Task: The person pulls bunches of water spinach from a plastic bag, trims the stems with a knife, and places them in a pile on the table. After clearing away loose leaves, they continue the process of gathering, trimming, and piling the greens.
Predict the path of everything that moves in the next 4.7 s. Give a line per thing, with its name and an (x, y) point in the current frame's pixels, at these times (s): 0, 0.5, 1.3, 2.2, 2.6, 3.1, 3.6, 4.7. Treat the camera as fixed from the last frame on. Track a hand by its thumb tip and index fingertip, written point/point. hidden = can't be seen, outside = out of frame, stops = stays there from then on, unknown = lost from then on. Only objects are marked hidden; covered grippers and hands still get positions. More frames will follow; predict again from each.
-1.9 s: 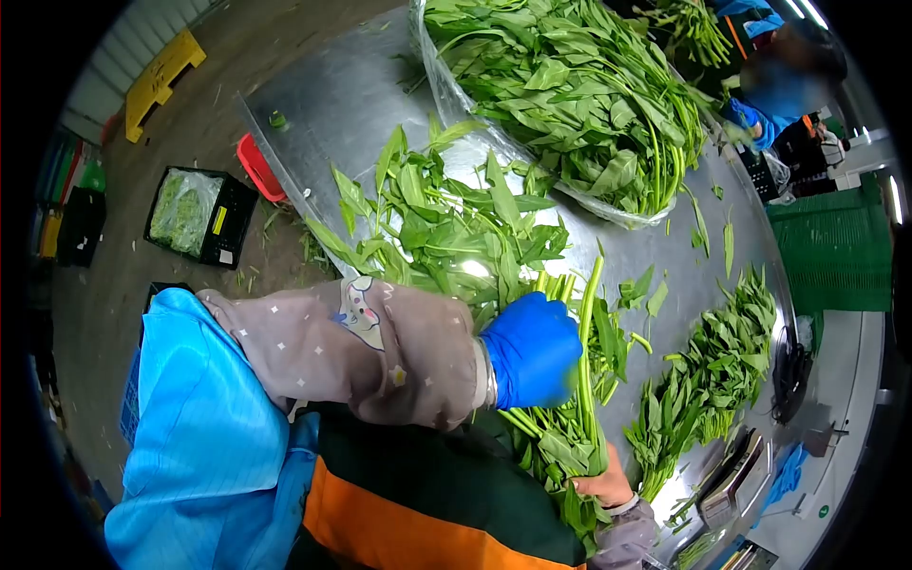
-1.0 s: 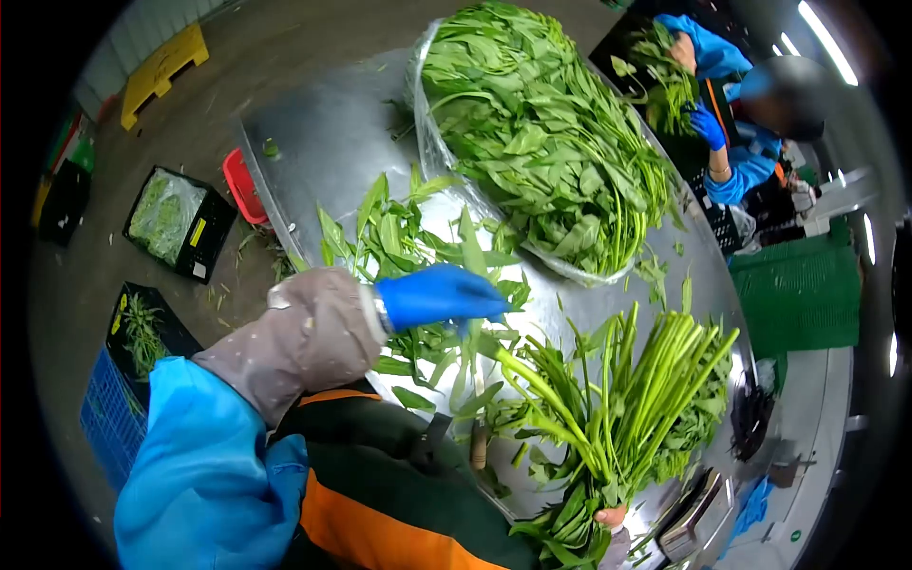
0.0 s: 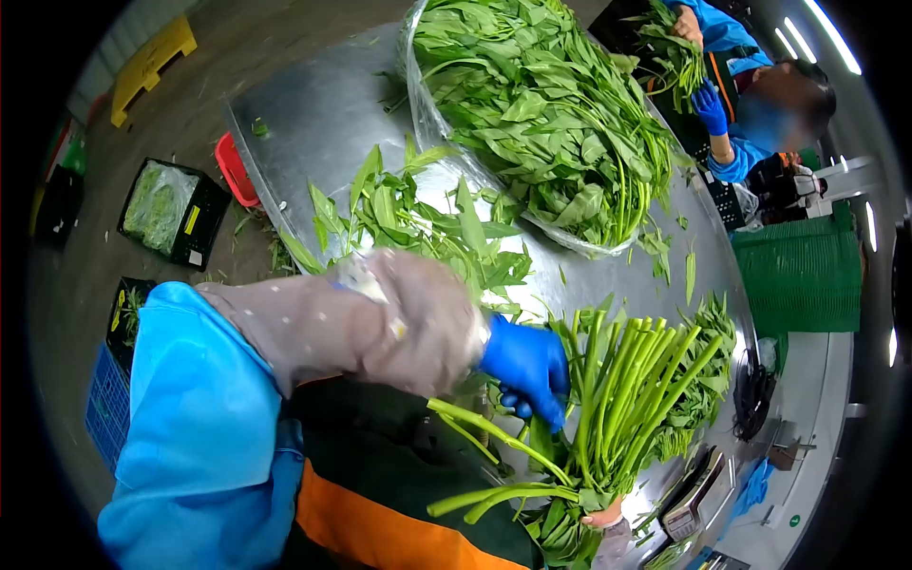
bunch of water spinach: hidden hidden (576, 399) (546, 367) (546, 357) (538, 350) (537, 363) (531, 337)
left hand: (554, 426)/(546, 421) (472, 404)/(488, 375) (582, 426)/(620, 364) (583, 329)/(599, 315) (592, 341)/(601, 314) (596, 331)/(605, 330) (601, 355)/(602, 347) (494, 400)/(502, 394)

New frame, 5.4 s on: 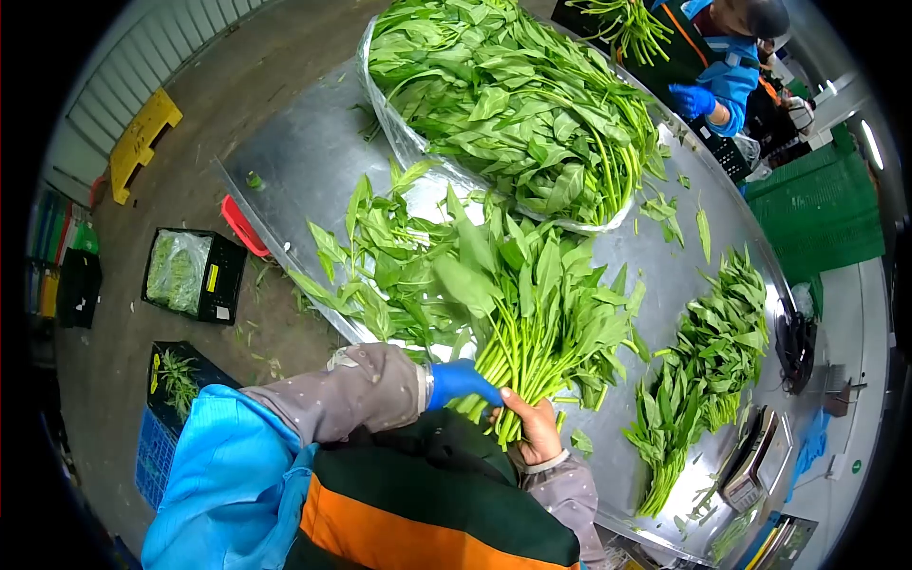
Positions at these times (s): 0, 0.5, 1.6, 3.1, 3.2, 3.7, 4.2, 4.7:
bunch of water spinach: (539, 325) (510, 277) (513, 278) (510, 312) (515, 314) (514, 313) (511, 311) (503, 310)
left hand: (498, 403)/(503, 402) (497, 393)/(509, 379) (497, 383)/(509, 359) (477, 412)/(488, 382) (482, 411)/(492, 382) (481, 410)/(488, 380) (491, 408)/(497, 372) (480, 390)/(483, 365)
right hand: (506, 395)/(503, 389) (653, 405)/(657, 394) (588, 397)/(598, 393) (538, 392)/(559, 394) (547, 384)/(570, 372) (548, 362)/(554, 359) (497, 389)/(487, 394) (499, 387)/(500, 378)

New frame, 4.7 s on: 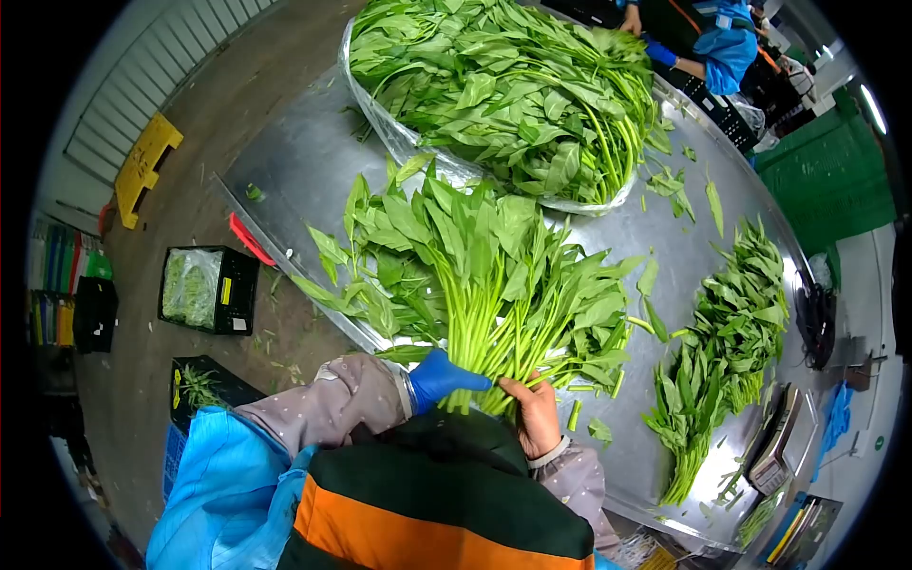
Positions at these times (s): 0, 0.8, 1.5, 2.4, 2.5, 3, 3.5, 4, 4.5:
bunch of water spinach: (506, 299) (495, 292) (498, 288) (535, 275) (536, 284) (474, 206) (501, 292) (503, 288) (488, 290)
left hand: (487, 383)/(490, 358) (481, 376)/(482, 359) (516, 363)/(524, 360) (541, 366)/(542, 350) (539, 367)/(538, 353) (467, 335)/(468, 314) (498, 380)/(509, 362) (491, 388)/(499, 364) (476, 381)/(490, 369)
right hand: (506, 380)/(507, 369) (526, 390)/(525, 376) (569, 371)/(569, 359) (551, 390)/(555, 369) (554, 390)/(556, 369) (679, 387)/(694, 372) (528, 362)/(499, 363) (527, 375)/(522, 371) (511, 364)/(512, 365)

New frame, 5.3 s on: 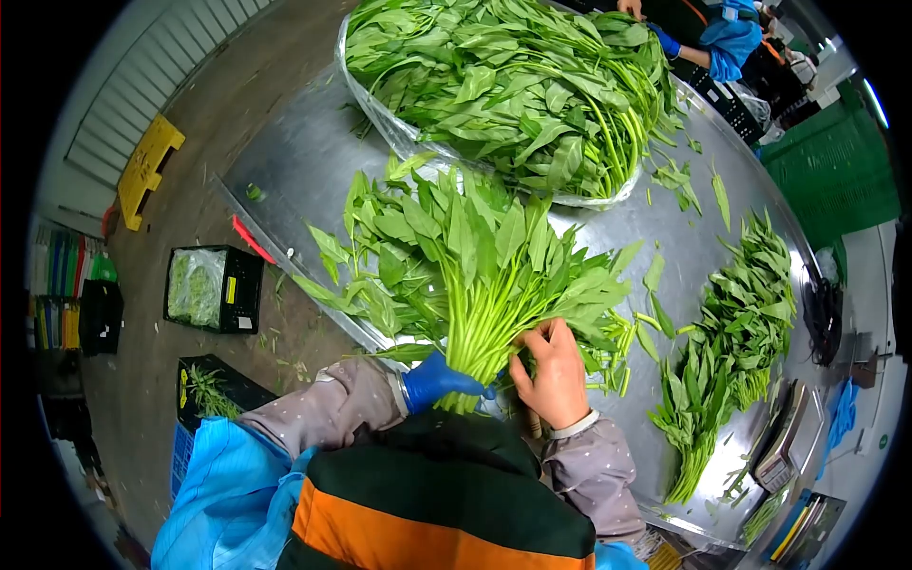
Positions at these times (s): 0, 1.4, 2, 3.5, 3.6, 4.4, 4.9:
bunch of water spinach: (492, 292) (497, 287) (492, 285) (494, 284) (488, 286) (483, 273) (487, 269)
left hand: (479, 390)/(490, 364) (486, 408)/(498, 368) (484, 405)/(495, 365) (485, 396)/(492, 370) (484, 390)/(490, 364) (483, 402)/(491, 365) (484, 401)/(494, 364)
right hand: (521, 358)/(527, 343) (584, 336)/(598, 326) (590, 353)/(596, 341) (711, 354)/(706, 349) (764, 372)/(759, 366) (598, 253)/(591, 237) (659, 241)/(671, 216)

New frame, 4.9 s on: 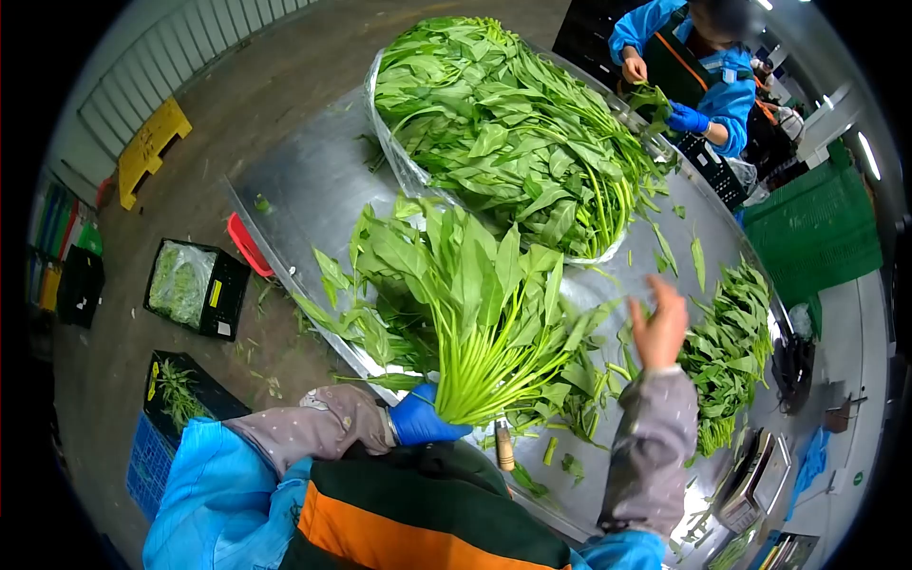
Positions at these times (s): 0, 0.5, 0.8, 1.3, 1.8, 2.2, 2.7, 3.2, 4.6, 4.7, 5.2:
bunch of water spinach: (482, 313) (473, 319) (476, 321) (479, 320) (481, 332) (477, 330) (498, 336) (500, 344) (556, 358) (562, 354) (542, 362)
left hand: (469, 430)/(479, 398) (471, 429)/(478, 403) (466, 425)/(471, 404) (469, 425)/(475, 393) (482, 425)/(489, 397) (481, 427)/(486, 410) (468, 417)/(453, 415) (454, 394)/(460, 402) (510, 379)/(497, 366) (511, 385)/(498, 373) (410, 291)/(439, 282)
right hand: (635, 300)/(648, 280) (488, 396)/(489, 387) (482, 386)/(489, 387) (586, 344)/(583, 344) (507, 400)/(511, 396) (572, 393)/(582, 379) (486, 401)/(482, 384) (481, 405)/(485, 385) (492, 412)/(510, 398) (493, 413)/(512, 397) (498, 416)/(514, 401)

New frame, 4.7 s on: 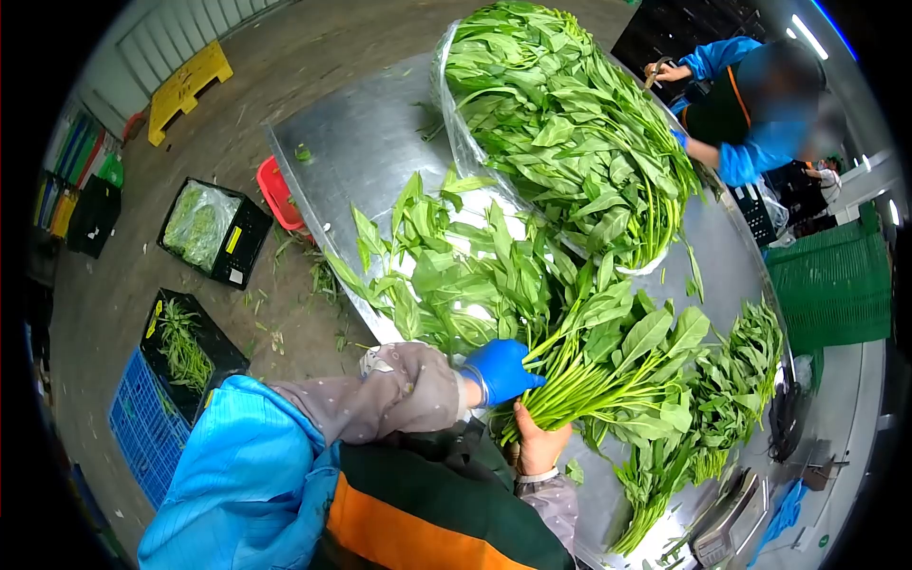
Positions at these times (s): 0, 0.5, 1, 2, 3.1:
bunch of water spinach: (596, 359) (575, 363) (554, 356) (602, 345) (681, 507)
left hand: (541, 382)/(529, 367) (468, 269)/(497, 265) (528, 390)/(522, 397) (532, 336)/(565, 338) (705, 459)/(713, 450)
right hand: (518, 406)/(539, 393) (523, 410)/(541, 398) (511, 408)/(523, 388) (525, 459)/(533, 438) outside

